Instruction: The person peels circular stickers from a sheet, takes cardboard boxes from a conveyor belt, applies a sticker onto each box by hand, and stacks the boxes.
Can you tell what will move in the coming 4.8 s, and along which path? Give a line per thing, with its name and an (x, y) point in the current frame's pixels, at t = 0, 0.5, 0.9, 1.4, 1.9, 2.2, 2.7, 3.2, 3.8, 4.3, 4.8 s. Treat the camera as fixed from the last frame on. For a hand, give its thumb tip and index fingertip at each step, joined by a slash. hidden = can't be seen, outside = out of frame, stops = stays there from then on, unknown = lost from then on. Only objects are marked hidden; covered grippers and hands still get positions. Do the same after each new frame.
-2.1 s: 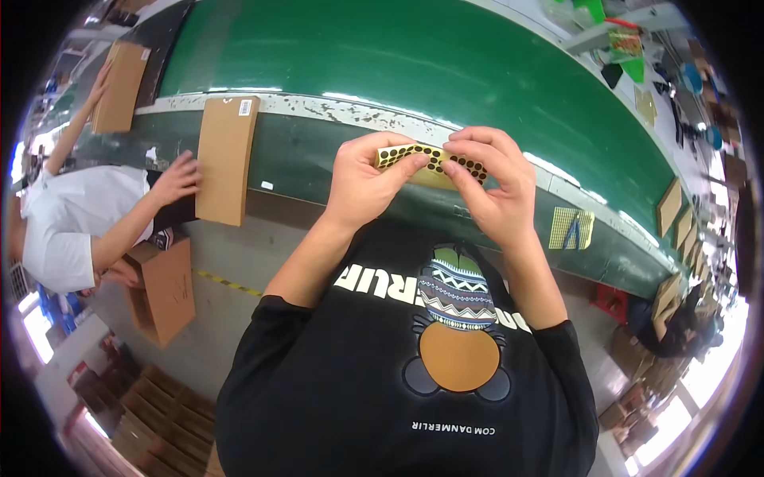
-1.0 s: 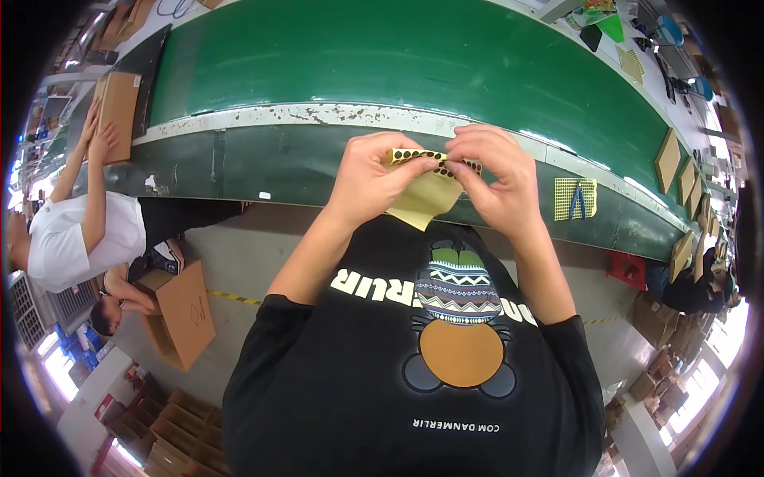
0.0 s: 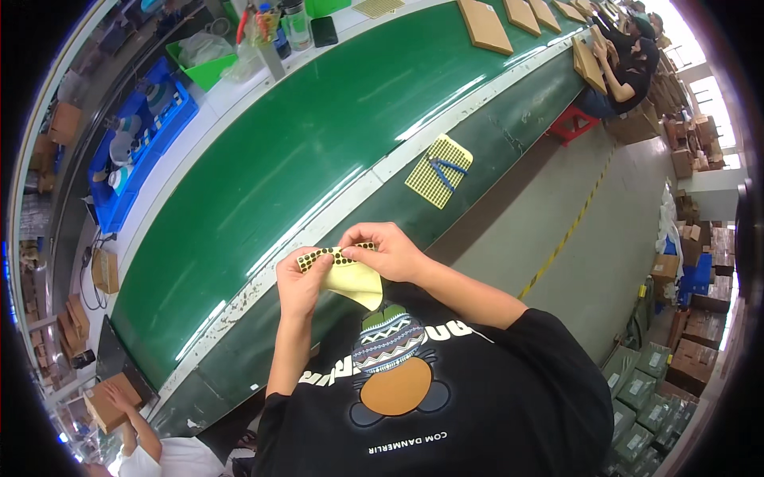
yellow sheet of black dot stickers: (349, 275) (424, 193) (403, 186) (383, 199) (385, 169) (380, 126) (409, 109) (341, 189) (346, 237) stops
flat cardboard box with barcode label: (485, 25) (485, 25) (485, 25) (477, 28) (458, 37) (422, 57) (419, 71) (329, 142) (347, 171) (352, 177) (352, 179)
small black round sticker: hidden hidden hidden hidden hidden hidden hidden (391, 114) (364, 144) (376, 154) (371, 156)
left hand: (329, 255)/(326, 256) (403, 175)/(401, 175) (383, 167)/(379, 167) (360, 185)/(358, 186) (368, 157)/(365, 156) (364, 104)/(366, 102) (397, 97)/(395, 101) (316, 175)/(311, 174) (346, 229)/(340, 216) (352, 227)/(347, 214) (353, 224)/(349, 213)
right hand: (347, 251)/(345, 250) (427, 170)/(422, 165) (478, 60)/(490, 53) (458, 49)/(475, 37) (444, 71)/(447, 47) (416, 83)/(424, 60) (441, 78)/(464, 79) (396, 164)/(392, 120) (370, 135)/(371, 142) (380, 147)/(383, 151) (384, 150)/(387, 154)

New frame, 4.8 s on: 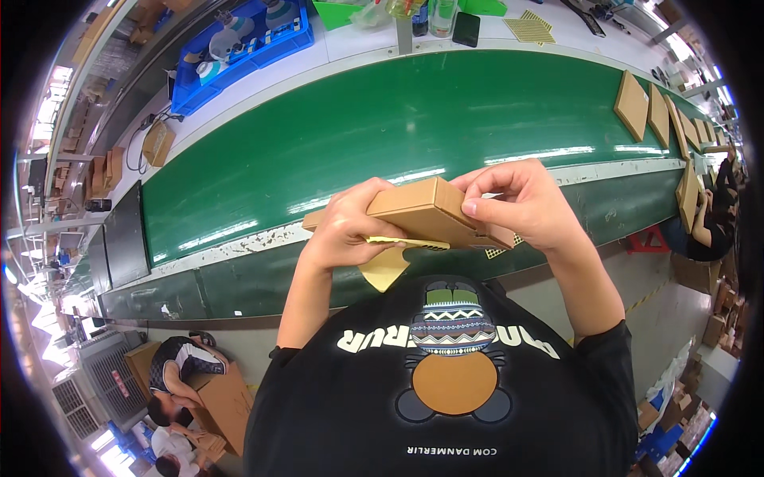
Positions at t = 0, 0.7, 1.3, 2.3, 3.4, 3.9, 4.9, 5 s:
yellow sheet of black dot stickers: (388, 259) (383, 264) (332, 281) (284, 354) (330, 282) (362, 276) (424, 237) (426, 232)
flat cardboard box with barcode label: (424, 216) (416, 218) (346, 231) (267, 273) (256, 265) stops
small black round sticker: (453, 204) (445, 202) (347, 197) hidden hidden hidden hidden hidden
left hand: (403, 248)/(404, 236) (394, 251)/(395, 238) (336, 265)/(329, 255) (268, 362)/(268, 356) (317, 258)/(315, 256) (351, 249)/(350, 247) (401, 201)/(402, 207) (403, 198)/(404, 204)
right hand: (468, 205)/(469, 210) (448, 197)/(440, 170) (395, 189)/(383, 181) (273, 248)/(275, 244) (335, 254)/(322, 239) (381, 248)/(371, 240) (560, 168)/(557, 159) (579, 161)/(581, 152)

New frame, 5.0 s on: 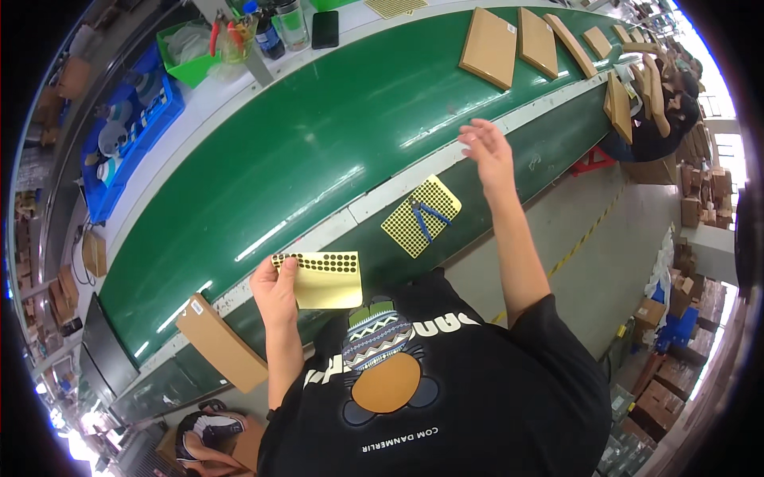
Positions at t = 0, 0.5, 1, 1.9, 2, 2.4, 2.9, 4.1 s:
yellow sheet of black dot stickers: (325, 279) (319, 245) (327, 242) (331, 146) (327, 147) (313, 232) (303, 263) (301, 337)
flat cardboard box with barcode label: (488, 48) (482, 46) (475, 48) (360, 108) (360, 112) (347, 158) (309, 178) (306, 323)
small black round sticker: hidden hidden hidden hidden hidden hidden (425, 174) (335, 293)
left hand: (291, 258)/(295, 261) (290, 240)/(294, 239) (303, 236)/(305, 232) (313, 127)/(319, 131) (313, 128)/(319, 132) (284, 207)/(294, 211) (244, 248)/(255, 247) (304, 331)/(298, 321)
right hand: (470, 135)/(471, 122) (476, 75)/(508, 73) (464, 72)/(501, 69) (373, 133)/(405, 109) (374, 135)/(405, 112) (388, 192)/(421, 138) (385, 254)/(427, 175) (343, 286)/(342, 290)

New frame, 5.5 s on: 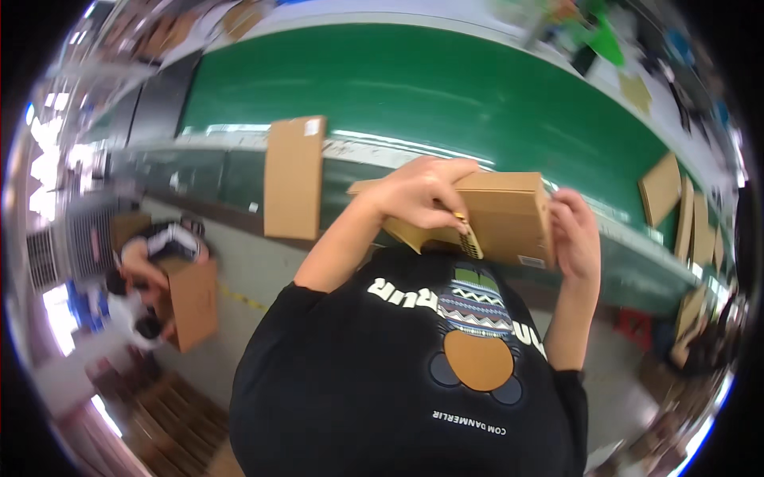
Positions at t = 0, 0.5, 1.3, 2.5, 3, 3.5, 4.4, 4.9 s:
yellow sheet of black dot stickers: (444, 236) (316, 228) (316, 237) (317, 220) (298, 255) (369, 216) (498, 196) (513, 211)
flat cardboard box with barcode label: (489, 217) (336, 185) (288, 180) (288, 179) (283, 172) stops
left hand: (457, 230)/(463, 219) (299, 199)/(301, 197) (285, 242)/(286, 234) (290, 223)/(291, 220) (275, 257)/(274, 247) (346, 195)/(354, 190) (490, 188)/(501, 183) (506, 203)/(510, 199)
right hand: (557, 205)/(551, 196) (385, 172)/(387, 157) (307, 136)/(313, 134) (302, 130)/(303, 107) (370, 161)/(369, 141) (399, 180)/(389, 155) (512, 194)/(513, 184) (525, 200)/(530, 194)

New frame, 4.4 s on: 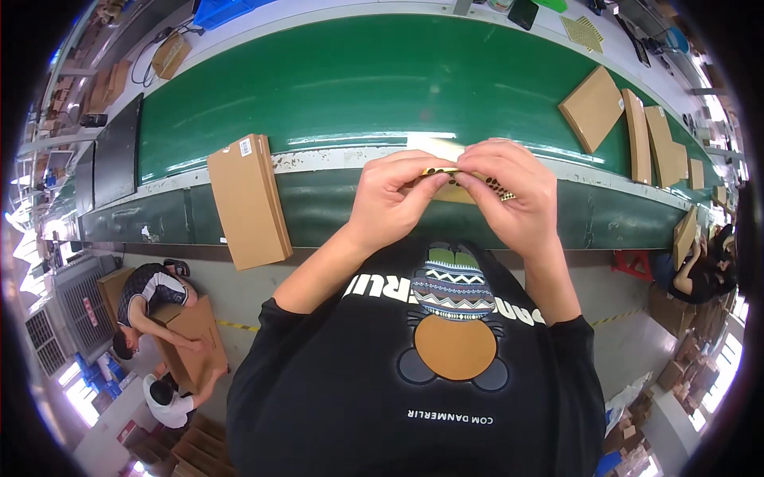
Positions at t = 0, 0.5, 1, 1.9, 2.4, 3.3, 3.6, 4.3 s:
yellow sheet of black dot stickers: (454, 181) (474, 193) (492, 198) (541, 113) (512, 135) (452, 207) (439, 213) (426, 216)
flat cardboard box with barcode label: (591, 109) (591, 109) (591, 109) (580, 96) (554, 101) (523, 166) (532, 175) (514, 179)
small black round sticker: hidden hidden hidden hidden hidden (601, 159) (548, 167) hidden
left hand: (444, 174)/(456, 166) (466, 186)/(469, 180) (470, 165)/(468, 183) (541, 83)/(543, 91) (500, 100)/(504, 107) (442, 174)/(447, 170) (440, 190)/(445, 183) (441, 195)/(449, 187)
right hand: (469, 176)/(468, 166) (486, 179)/(489, 173) (567, 167)/(571, 160) (577, 123)/(594, 128) (551, 137)/(574, 138) (611, 173)/(603, 156) (560, 163)/(549, 166) (542, 178)/(541, 178)

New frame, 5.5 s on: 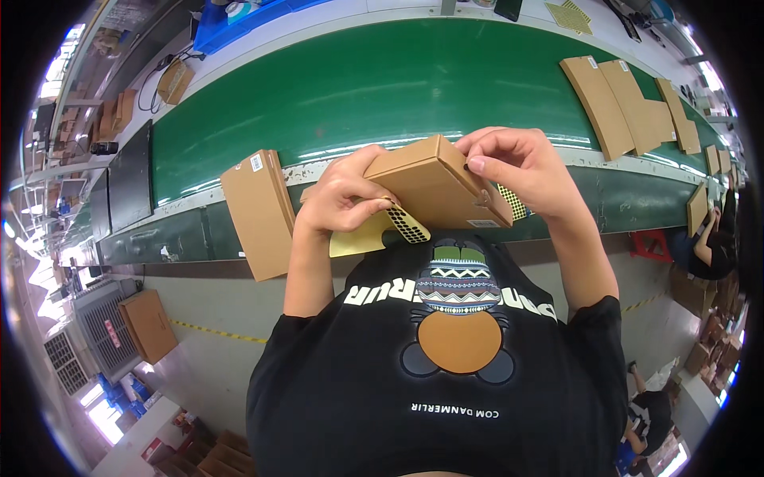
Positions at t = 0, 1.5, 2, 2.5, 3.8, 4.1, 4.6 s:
yellow sheet of black dot stickers: (380, 229) (278, 292) (306, 275) (283, 255) (292, 252) (334, 223) (470, 185)
flat cardboard box with barcode label: (430, 185) (285, 209) (256, 220) stops
left hand: (388, 210)/(393, 201) (240, 281)/(247, 274) (277, 298)/(276, 287) (258, 277)/(259, 267) (252, 267)/(256, 256) (314, 209)/(320, 210) (457, 169)/(456, 171)
right hand: (474, 161)/(470, 166) (344, 145)/(341, 139) (263, 168)/(266, 139) (265, 166)/(259, 147) (266, 177)/(257, 158) (343, 205)/(329, 193) (472, 167)/(470, 156)

